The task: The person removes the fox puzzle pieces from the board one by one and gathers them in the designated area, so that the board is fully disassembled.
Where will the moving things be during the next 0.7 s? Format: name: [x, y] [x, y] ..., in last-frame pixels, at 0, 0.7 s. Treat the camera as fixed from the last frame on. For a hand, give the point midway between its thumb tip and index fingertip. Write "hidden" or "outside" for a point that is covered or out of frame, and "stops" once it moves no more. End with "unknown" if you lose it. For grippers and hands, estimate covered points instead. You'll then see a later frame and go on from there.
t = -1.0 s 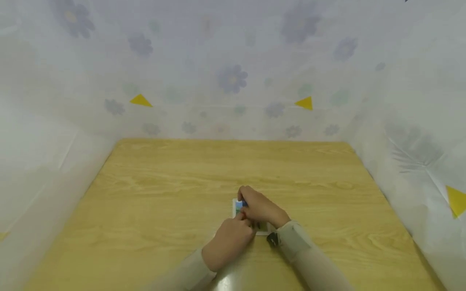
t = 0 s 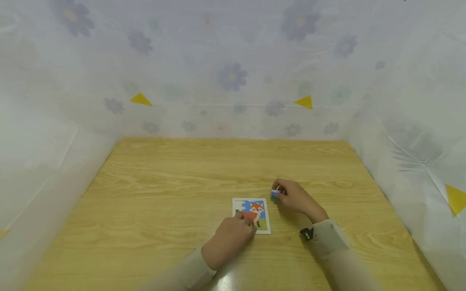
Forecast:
blue and green puzzle piece: [276, 196] [290, 197]
right hand: [275, 194] [291, 195]

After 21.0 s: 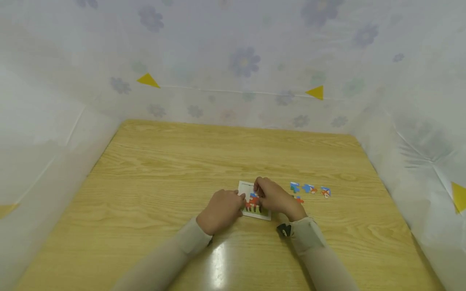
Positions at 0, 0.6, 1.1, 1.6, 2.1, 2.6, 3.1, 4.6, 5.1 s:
orange fox body puzzle piece: [254, 200] [255, 199] [278, 194] [312, 200] [313, 202] [312, 203] hidden [312, 203] [312, 203]
left hand: [245, 208] [246, 208] [247, 208] [247, 208] [247, 208] [246, 209] [248, 212] [263, 236] [263, 235]
right hand: [258, 196] [260, 194] [280, 188] [316, 194] [317, 200] [317, 202] [305, 197] [266, 201] [267, 200]

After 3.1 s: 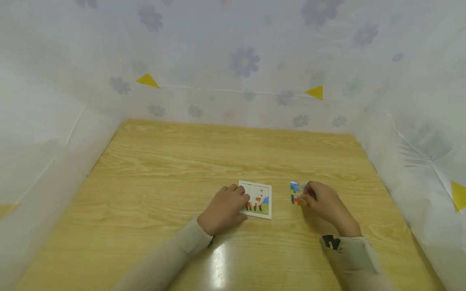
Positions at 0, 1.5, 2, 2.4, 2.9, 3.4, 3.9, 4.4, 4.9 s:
white and blue fox chest puzzle piece: [264, 200] [263, 199] [264, 198] [264, 195] [308, 196] [328, 205] stops
left hand: [248, 212] [263, 235] [263, 235] [262, 235] [262, 236] [263, 236] [263, 236] [263, 229] [246, 198]
right hand: [304, 197] [266, 201] [266, 200] [268, 196] [311, 196] [330, 205] [329, 206] [323, 202] [272, 203]

